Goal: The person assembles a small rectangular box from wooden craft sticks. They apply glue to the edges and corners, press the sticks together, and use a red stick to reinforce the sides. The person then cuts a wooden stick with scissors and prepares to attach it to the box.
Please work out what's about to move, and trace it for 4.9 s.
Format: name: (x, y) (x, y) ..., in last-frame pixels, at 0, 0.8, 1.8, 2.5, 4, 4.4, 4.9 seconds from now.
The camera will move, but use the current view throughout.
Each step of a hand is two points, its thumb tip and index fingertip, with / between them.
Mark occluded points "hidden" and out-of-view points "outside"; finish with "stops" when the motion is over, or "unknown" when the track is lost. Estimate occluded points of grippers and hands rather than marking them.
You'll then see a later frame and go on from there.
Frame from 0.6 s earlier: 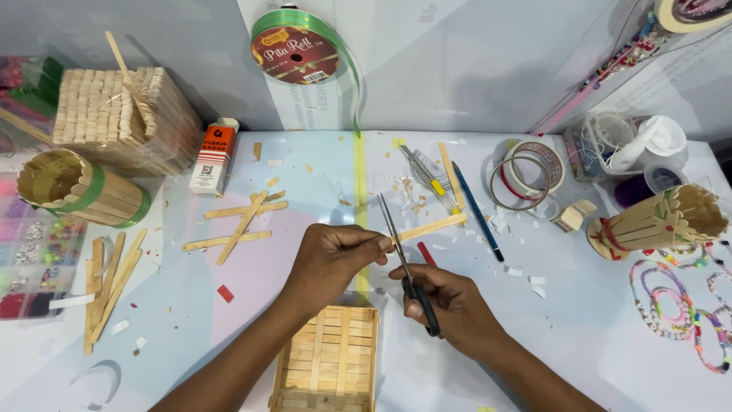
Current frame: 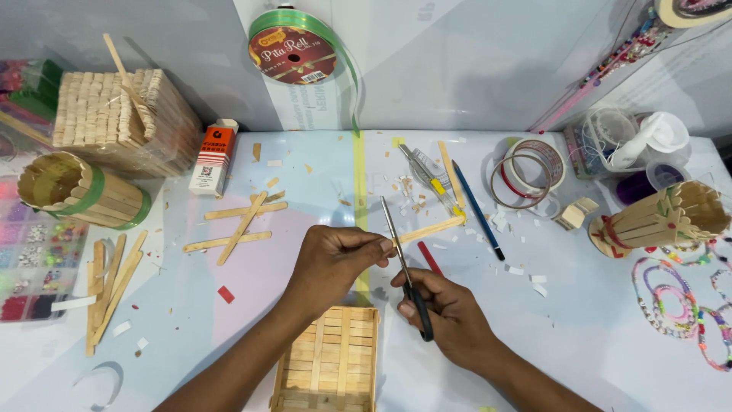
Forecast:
black-handled scissors: (408, 282) (413, 277) (438, 294) (441, 307) (436, 244) (444, 250) (436, 260)
wooden craft stick: (396, 240) (384, 243) (383, 280) (397, 295) (338, 233) stops
left hand: (390, 244)/(393, 252) (383, 243)/(388, 251) (385, 282)/(394, 277) (401, 297)/(407, 293) (321, 231)/(331, 222) (322, 237)/(329, 230) (325, 232)/(333, 226)
right hand: (400, 305)/(393, 288) (405, 300)/(395, 283) (488, 294)/(427, 313) (498, 309)/(432, 330) (444, 267)/(449, 233) (462, 268)/(469, 239) (460, 274)/(466, 246)

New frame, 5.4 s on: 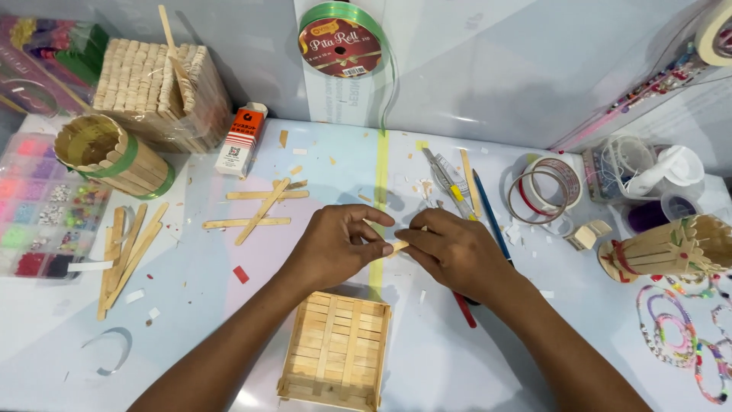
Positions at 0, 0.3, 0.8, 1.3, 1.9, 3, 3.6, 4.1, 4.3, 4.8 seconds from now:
short cut piece of craft stick: (403, 244) (401, 247) (404, 245) (404, 239) (400, 214) (383, 221) (389, 217) (385, 218) stops
left hand: (381, 247)/(391, 227) (384, 248)/(393, 230) (361, 222)/(368, 213) (370, 238)/(377, 230) (361, 219)/(364, 216) (370, 221)/(370, 215) (373, 210)/(375, 212) (374, 214)/(377, 215) (373, 213)/(377, 215) (370, 200)/(376, 215)
right hand: (409, 244)/(401, 236) (408, 248)/(399, 237) (419, 242)/(412, 237) (413, 235)/(405, 231) (419, 205)/(408, 200) (390, 223)/(385, 210) (395, 218)/(390, 207) (391, 218)/(386, 209) stops

